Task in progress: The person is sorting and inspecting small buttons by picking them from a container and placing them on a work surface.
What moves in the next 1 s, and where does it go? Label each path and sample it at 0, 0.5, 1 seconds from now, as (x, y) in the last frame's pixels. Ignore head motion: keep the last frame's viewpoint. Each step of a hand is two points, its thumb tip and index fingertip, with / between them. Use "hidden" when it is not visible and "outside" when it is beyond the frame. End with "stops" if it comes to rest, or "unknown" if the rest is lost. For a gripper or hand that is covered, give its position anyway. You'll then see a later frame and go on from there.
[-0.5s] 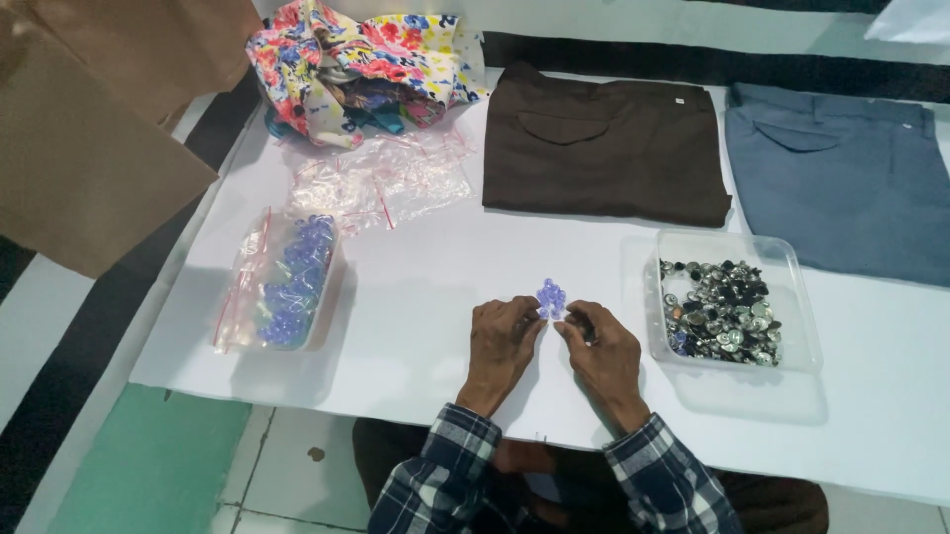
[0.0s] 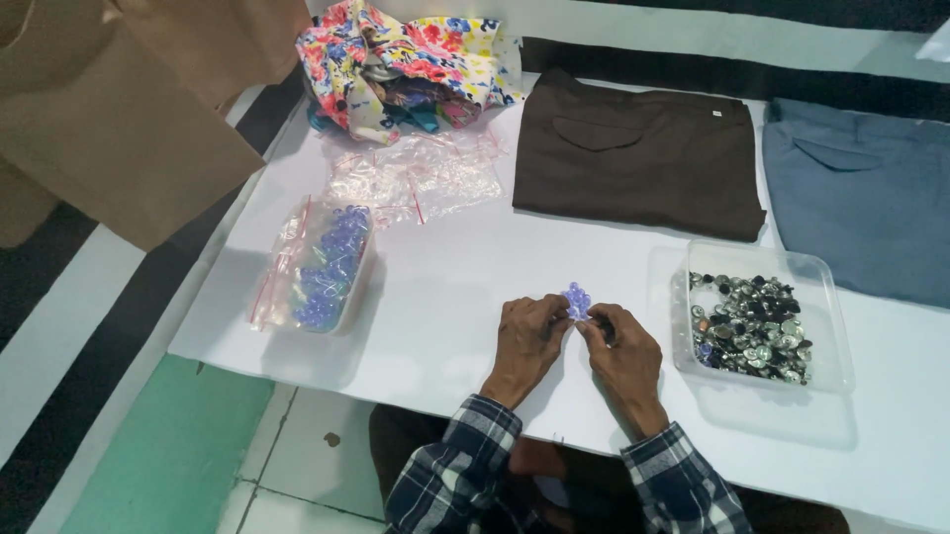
left hand: (565, 324)/(567, 309) (506, 304)/(511, 296) (413, 252)/(408, 228)
right hand: (581, 323)/(592, 311) (548, 354)/(552, 336) (427, 240)/(429, 205)

